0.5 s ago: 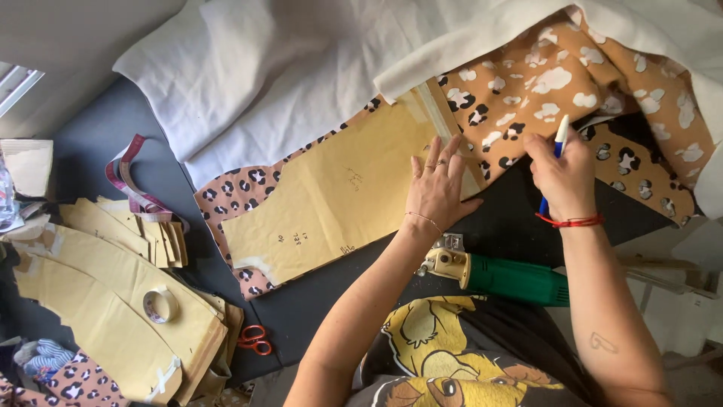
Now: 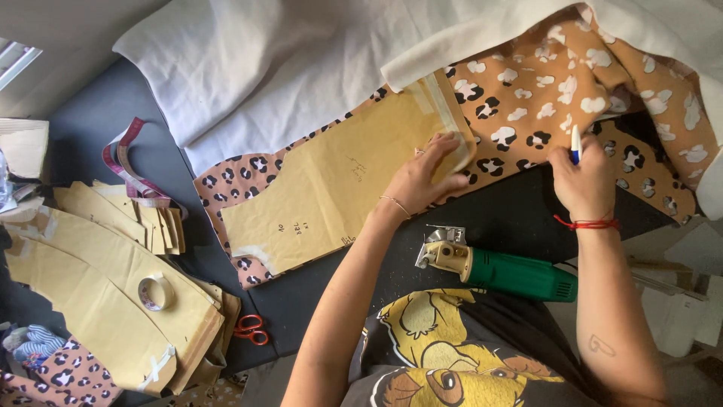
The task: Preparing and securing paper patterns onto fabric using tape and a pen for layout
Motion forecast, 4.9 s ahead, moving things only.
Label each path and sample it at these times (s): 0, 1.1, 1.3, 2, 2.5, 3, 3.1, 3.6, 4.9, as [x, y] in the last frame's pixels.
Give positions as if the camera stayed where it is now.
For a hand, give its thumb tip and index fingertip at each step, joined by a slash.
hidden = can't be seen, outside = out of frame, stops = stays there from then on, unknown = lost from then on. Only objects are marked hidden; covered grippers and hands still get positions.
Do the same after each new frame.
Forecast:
tan paper bodice pattern marked DEL: [345, 181] hidden hidden outside outside outside outside [76, 363] [76, 363]
bunch of large tan paper patterns: [107, 296] [107, 296] [107, 296] [107, 296] [107, 296] [60, 346] [56, 350] [70, 330] [70, 330]
blue and white pen: [575, 150] hidden hidden [166, 314] [131, 330] [130, 315] [116, 320] [76, 358] [150, 377]
roll of tape: [155, 293] [155, 293] [155, 293] [155, 293] [155, 293] [4, 352] outside outside outside
black smartwatch: hidden hidden hidden hidden [124, 327] [118, 315] [105, 322] [75, 361] [124, 386]
large leopard-print fabric: [525, 113] outside stops
left hand: [467, 182]/[458, 143] [165, 353]/[154, 344] [101, 394]/[92, 389] outside [155, 398]/[99, 376] outside outside outside/[38, 406] [109, 398]/[92, 390]

